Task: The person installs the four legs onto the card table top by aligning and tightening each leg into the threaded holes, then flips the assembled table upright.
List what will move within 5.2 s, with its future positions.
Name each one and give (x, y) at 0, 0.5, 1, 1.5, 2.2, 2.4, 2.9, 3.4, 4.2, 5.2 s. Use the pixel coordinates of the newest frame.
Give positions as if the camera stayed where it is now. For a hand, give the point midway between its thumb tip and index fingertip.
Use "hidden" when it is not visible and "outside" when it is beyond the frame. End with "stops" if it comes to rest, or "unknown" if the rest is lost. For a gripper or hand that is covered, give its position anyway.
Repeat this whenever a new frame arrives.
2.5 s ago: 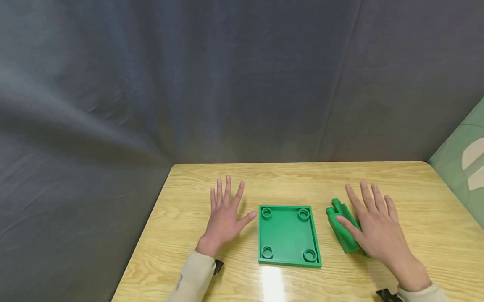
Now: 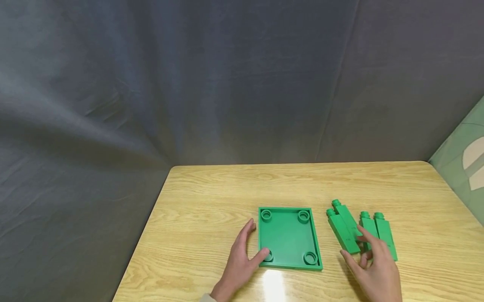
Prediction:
green table leg: (342, 233) (342, 233) (342, 233) (342, 233) (342, 233) (342, 235) (344, 239) (346, 229) (310, 211) (279, 205)
left hand: (265, 233) (270, 237) (275, 244) stops
right hand: (356, 240) (355, 245) (355, 248) (354, 249) (358, 245) (360, 243) (365, 243) (372, 231) (329, 206) (291, 196)

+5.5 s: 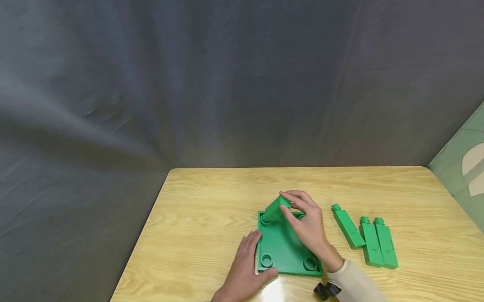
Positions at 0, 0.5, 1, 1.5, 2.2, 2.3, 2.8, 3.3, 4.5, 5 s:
green table leg: (275, 210) (270, 211) (266, 211) stops
right hand: (287, 200) (277, 201) (269, 201) (269, 199) (268, 200) (268, 201) (269, 204) (268, 199) (268, 200) (269, 205)

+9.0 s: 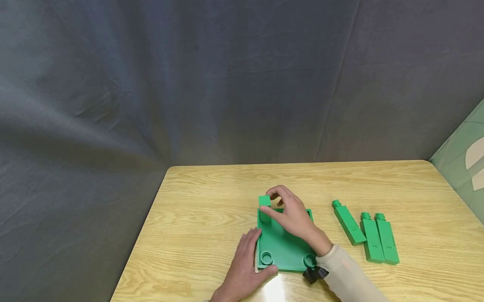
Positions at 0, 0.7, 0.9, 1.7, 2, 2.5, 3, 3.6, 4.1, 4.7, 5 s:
right hand: (269, 202) (269, 203) (270, 200) (320, 207) (344, 215) (366, 221) (365, 223) (360, 231) (356, 232) stops

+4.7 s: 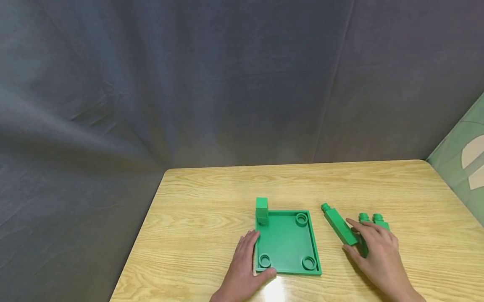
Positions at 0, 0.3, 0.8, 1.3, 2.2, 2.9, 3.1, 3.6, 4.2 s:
green table leg: (340, 225) (340, 225) (340, 225) (341, 222) (345, 226) (340, 216) (332, 211) (313, 204) (309, 208)
right hand: (351, 235) (353, 234) (354, 237) (361, 229) (366, 229) (358, 212) (347, 206) (323, 196) (316, 197)

